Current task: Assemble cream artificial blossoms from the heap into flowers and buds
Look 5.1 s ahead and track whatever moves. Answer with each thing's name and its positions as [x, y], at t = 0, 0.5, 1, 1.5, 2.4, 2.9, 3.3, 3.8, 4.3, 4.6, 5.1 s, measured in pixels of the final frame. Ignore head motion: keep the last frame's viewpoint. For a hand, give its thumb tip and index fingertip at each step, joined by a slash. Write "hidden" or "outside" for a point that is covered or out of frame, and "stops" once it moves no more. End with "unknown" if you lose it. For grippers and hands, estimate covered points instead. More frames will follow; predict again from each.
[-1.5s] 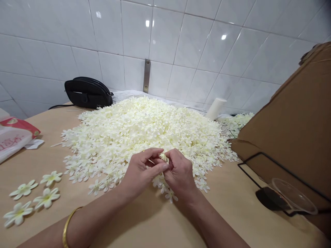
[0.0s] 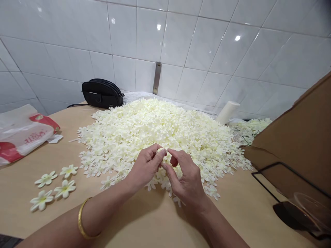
cream artificial blossom: [163, 152] [166, 156] [170, 153] [170, 156] [172, 156] [181, 155] [183, 157] [178, 162] [173, 154] [172, 151] [178, 151]
left hand: [168, 150]/[167, 160] [167, 148]/[171, 161] [168, 149]/[173, 159] [172, 160]/[166, 160] [176, 165]/[178, 150] [183, 162]/[182, 156] [183, 159]/[182, 156] [176, 162]/[178, 165] [175, 156]/[176, 158] [173, 154]/[170, 156] [171, 158]/[177, 151]
right hand: [168, 164]/[166, 151] [168, 160]/[166, 150] [177, 157]/[172, 152] [173, 161]/[173, 151] [179, 151]/[170, 151] [185, 148]/[178, 152] [187, 150]/[181, 144] [184, 150]/[176, 157] [181, 149]/[171, 141] [173, 153]/[174, 156] [184, 147]/[184, 160]

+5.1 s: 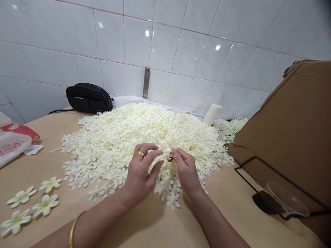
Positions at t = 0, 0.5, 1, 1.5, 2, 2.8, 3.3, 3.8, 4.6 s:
cream artificial blossom: [168, 154] [161, 155] [164, 158] [163, 160] [160, 163] [162, 158] [159, 157] [158, 160] [159, 160]
left hand: [160, 162]/[165, 154] [162, 159]/[161, 164] [164, 162]/[164, 163] [164, 164]/[167, 157] [164, 162]/[159, 161] [162, 160]/[161, 162] [159, 152]/[158, 159] [158, 154]/[156, 161] [164, 162]/[161, 158]
right hand: [173, 150]/[173, 162] [174, 149]/[165, 152] [168, 155]/[163, 153] [165, 158]/[166, 161] [163, 163]/[162, 160] [164, 160]/[161, 160] [168, 166]/[157, 159] [163, 164]/[156, 161] [166, 160]/[162, 164]

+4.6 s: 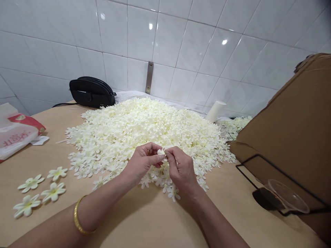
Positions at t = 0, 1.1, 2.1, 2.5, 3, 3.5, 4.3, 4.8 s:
cream artificial blossom: [161, 154] [165, 151] [148, 194] stops
left hand: [166, 155]/[163, 152] [161, 154]/[161, 146] [162, 164]/[159, 172] [161, 143]/[159, 151] [162, 147]/[160, 153] [165, 150]/[162, 156] [165, 152]/[162, 155] [164, 150]/[159, 152]
right hand: [169, 154]/[164, 158] [171, 150]/[170, 154] [173, 151]/[170, 156] [170, 142]/[164, 140] [165, 147]/[165, 151] [166, 144]/[169, 155] [167, 145]/[169, 152] [165, 147]/[166, 154]

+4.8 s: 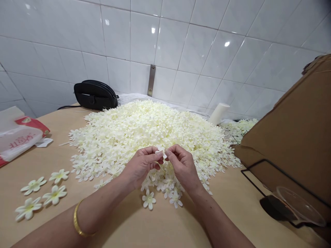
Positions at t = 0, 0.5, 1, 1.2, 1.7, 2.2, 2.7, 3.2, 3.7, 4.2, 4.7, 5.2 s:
left hand: [165, 154]/[160, 157] [163, 151]/[157, 159] [162, 149]/[163, 156] [165, 154]/[165, 157] [163, 149]/[162, 157] [164, 153]/[164, 157] [163, 153]/[163, 157] [166, 157]/[164, 162] stops
right hand: [167, 151]/[168, 159] [170, 148]/[167, 151] [168, 155]/[161, 154] [170, 154]/[164, 157] [167, 154]/[163, 158] [168, 153]/[164, 160] [170, 152]/[166, 154] [166, 157]/[160, 159] [166, 156]/[161, 161] [166, 157]/[163, 166] [165, 157]/[158, 160] [165, 157]/[159, 160]

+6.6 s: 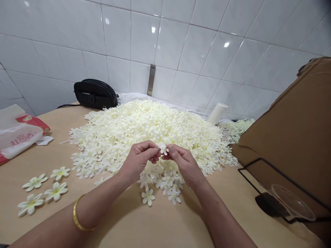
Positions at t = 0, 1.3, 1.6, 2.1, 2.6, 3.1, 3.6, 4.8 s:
left hand: [160, 149]/[161, 155] [163, 150]/[161, 152] [166, 155]/[160, 157] [164, 154]/[159, 156] [160, 145]/[156, 153] [162, 148]/[156, 155] [157, 146]/[154, 150] [146, 214]/[153, 206]
right hand: [169, 147]/[162, 152] [165, 152]/[164, 156] [167, 150]/[167, 156] [171, 147]/[169, 151] [170, 148]/[165, 149] [172, 146]/[174, 155] [170, 148]/[170, 156] [174, 150]/[171, 151]

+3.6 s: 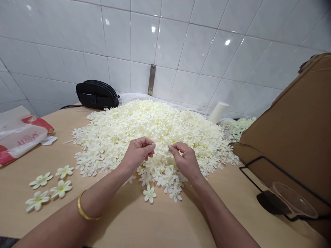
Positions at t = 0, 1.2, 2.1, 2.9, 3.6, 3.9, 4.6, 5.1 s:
cream artificial blossom: [149, 194] [155, 201] [153, 155] [166, 150] [159, 152] [159, 152] [161, 151] [161, 145]
left hand: [158, 145]/[155, 148] [148, 210]/[154, 202] [155, 156]/[152, 159] [166, 151]/[161, 155] [161, 143]/[156, 155] [162, 143]/[159, 157] [163, 144]/[159, 154] [163, 146]/[157, 152]
right hand: [171, 146]/[171, 155] [175, 148]/[172, 150] [176, 147]/[170, 152] [167, 147]/[167, 151] [164, 150]/[160, 151] [163, 151]/[161, 151] [166, 149]/[168, 158] [170, 149]/[164, 146]

